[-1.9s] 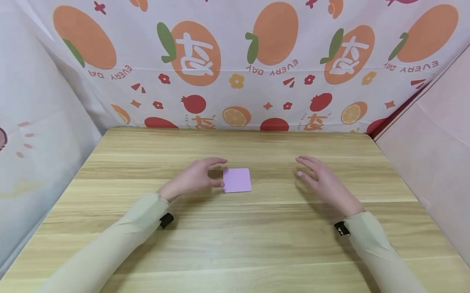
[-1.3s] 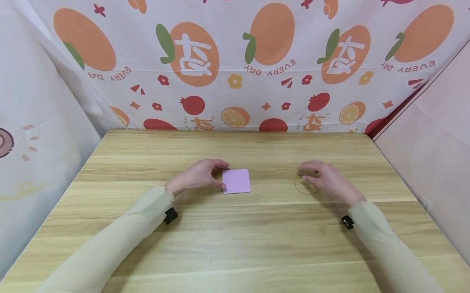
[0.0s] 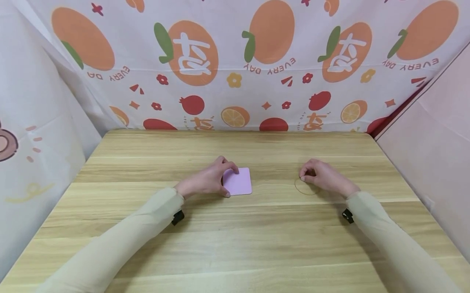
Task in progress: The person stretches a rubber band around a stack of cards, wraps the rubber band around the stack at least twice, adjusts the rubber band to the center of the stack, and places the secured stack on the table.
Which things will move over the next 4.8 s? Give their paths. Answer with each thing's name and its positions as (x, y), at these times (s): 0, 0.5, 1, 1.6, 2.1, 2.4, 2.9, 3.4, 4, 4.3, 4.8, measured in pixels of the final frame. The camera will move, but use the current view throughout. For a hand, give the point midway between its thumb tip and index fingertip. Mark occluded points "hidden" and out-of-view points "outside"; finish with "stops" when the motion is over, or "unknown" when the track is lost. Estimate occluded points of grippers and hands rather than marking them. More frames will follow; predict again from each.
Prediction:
stack of lilac square cards: (238, 181) (237, 182) (237, 181) (237, 184) (237, 185) (238, 183) (238, 176) (241, 167) stops
thin tan rubber band: (306, 185) (307, 186) (308, 185) (305, 181) (298, 178) (295, 174) (284, 164) (275, 159) (265, 157) (260, 157) (255, 160)
left hand: (221, 185) (219, 185) (216, 178) (218, 176) (219, 178) (219, 177) (219, 169) (221, 159) stops
right hand: (290, 179) (289, 177) (291, 175) (288, 176) (285, 175) (282, 170) (270, 162) (260, 159) (250, 156) (245, 156) (242, 157)

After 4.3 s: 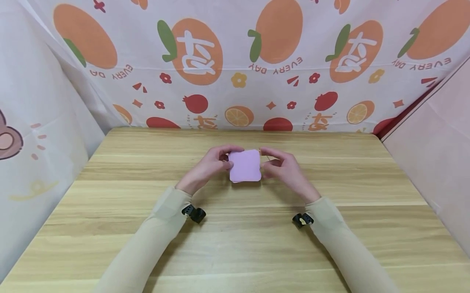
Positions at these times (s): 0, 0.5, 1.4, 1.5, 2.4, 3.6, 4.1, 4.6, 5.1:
stack of lilac square cards: (245, 166) (246, 168) (248, 168) (249, 168) (248, 166) (235, 146) (224, 145) (226, 146) (228, 148)
thin tan rubber band: (264, 159) (259, 161) (260, 162) (260, 162) (258, 161) (245, 155) (236, 156) (245, 154) (244, 155)
left hand: (225, 158) (226, 159) (229, 167) (230, 167) (228, 165) (214, 147) (204, 148) (207, 149) (209, 150)
right hand: (249, 157) (246, 158) (248, 158) (247, 158) (246, 162) (232, 181) (223, 184) (236, 154) (240, 152)

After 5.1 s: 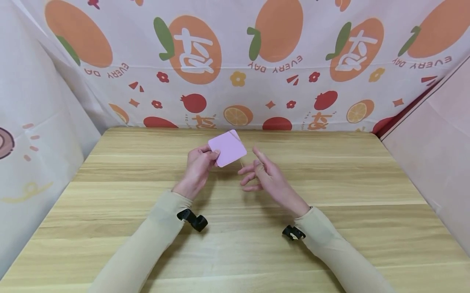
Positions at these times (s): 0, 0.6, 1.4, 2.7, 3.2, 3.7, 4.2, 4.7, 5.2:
stack of lilac square cards: (227, 148) (227, 148) (240, 151) (251, 167) (249, 162) (247, 162) (244, 161) (244, 163) (240, 160)
thin tan rubber band: (244, 155) (242, 157) (251, 159) (264, 173) (263, 167) (261, 166) (258, 162) (258, 163) (252, 158)
left hand: (207, 150) (207, 150) (218, 150) (230, 165) (226, 161) (224, 162) (224, 160) (223, 161) (218, 161)
right hand: (239, 153) (236, 162) (245, 161) (243, 163) (248, 159) (248, 160) (243, 166) (241, 166) (246, 160)

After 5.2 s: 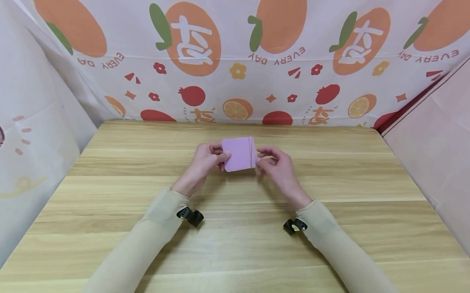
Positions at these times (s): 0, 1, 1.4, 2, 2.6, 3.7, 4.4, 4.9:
stack of lilac square cards: (239, 155) (247, 164) (250, 167) (250, 166) (239, 153) (244, 152) (244, 156) (250, 163)
thin tan rubber band: (251, 153) (260, 165) (261, 169) (262, 166) (251, 152) (253, 151) (255, 156) (260, 165)
left hand: (217, 155) (226, 164) (229, 166) (229, 167) (220, 154) (221, 153) (222, 156) (228, 164)
right hand: (245, 155) (251, 149) (250, 153) (251, 150) (244, 161) (239, 166) (244, 157) (252, 148)

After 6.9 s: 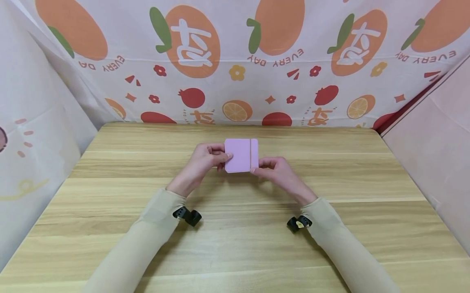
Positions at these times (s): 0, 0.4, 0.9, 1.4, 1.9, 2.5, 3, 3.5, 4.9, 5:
stack of lilac square cards: (242, 155) (247, 158) (245, 157) (248, 161) (251, 165) (252, 170) (255, 173) (252, 165) (246, 156) (246, 157)
thin tan rubber band: (250, 155) (254, 158) (253, 155) (256, 161) (259, 166) (259, 171) (261, 174) (257, 165) (250, 156) (251, 156)
left hand: (219, 156) (223, 157) (223, 157) (225, 161) (228, 166) (229, 169) (232, 173) (229, 165) (223, 158) (223, 159)
right hand: (239, 171) (236, 173) (236, 171) (244, 158) (250, 151) (250, 155) (248, 156) (251, 151) (235, 173) (235, 174)

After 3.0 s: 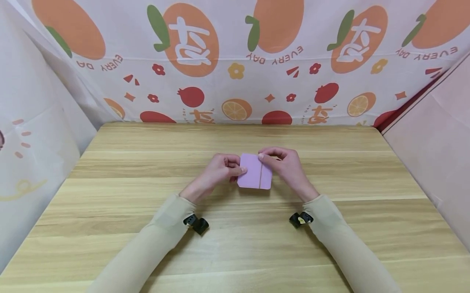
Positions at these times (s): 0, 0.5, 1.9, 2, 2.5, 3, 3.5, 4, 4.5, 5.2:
stack of lilac square cards: (255, 172) (251, 164) (246, 155) (246, 156) (247, 158) (252, 164) (254, 168) (255, 173) (252, 165) (243, 154)
thin tan rubber band: (261, 173) (257, 164) (250, 154) (250, 155) (251, 157) (256, 164) (259, 169) (259, 174) (255, 165) (246, 153)
left hand: (232, 172) (229, 164) (222, 157) (223, 158) (224, 158) (229, 166) (230, 170) (232, 174) (228, 166) (221, 157)
right hand: (248, 155) (251, 150) (235, 172) (235, 173) (241, 164) (250, 150) (248, 153) (245, 157) (249, 150) (237, 168)

